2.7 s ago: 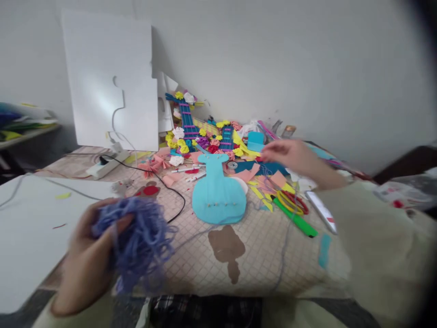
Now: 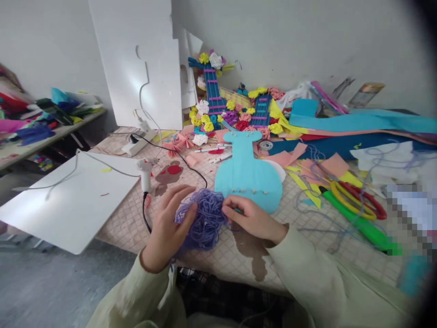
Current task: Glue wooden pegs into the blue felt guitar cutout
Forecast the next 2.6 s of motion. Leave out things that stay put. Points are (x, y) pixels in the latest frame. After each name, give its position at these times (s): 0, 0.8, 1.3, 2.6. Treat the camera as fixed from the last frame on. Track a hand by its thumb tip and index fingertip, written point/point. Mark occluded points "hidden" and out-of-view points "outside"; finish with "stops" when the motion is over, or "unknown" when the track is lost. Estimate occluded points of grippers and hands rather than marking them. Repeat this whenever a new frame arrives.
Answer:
bundle of purple yarn: (203, 220) (211, 218) (218, 221) (217, 219)
left hand: (196, 206)/(199, 192) (207, 220)/(204, 197) (216, 210)/(213, 207) (219, 205)/(211, 195)
right hand: (222, 208)/(225, 215) (232, 209)/(234, 214) (237, 210)/(238, 214) (239, 209)/(236, 218)

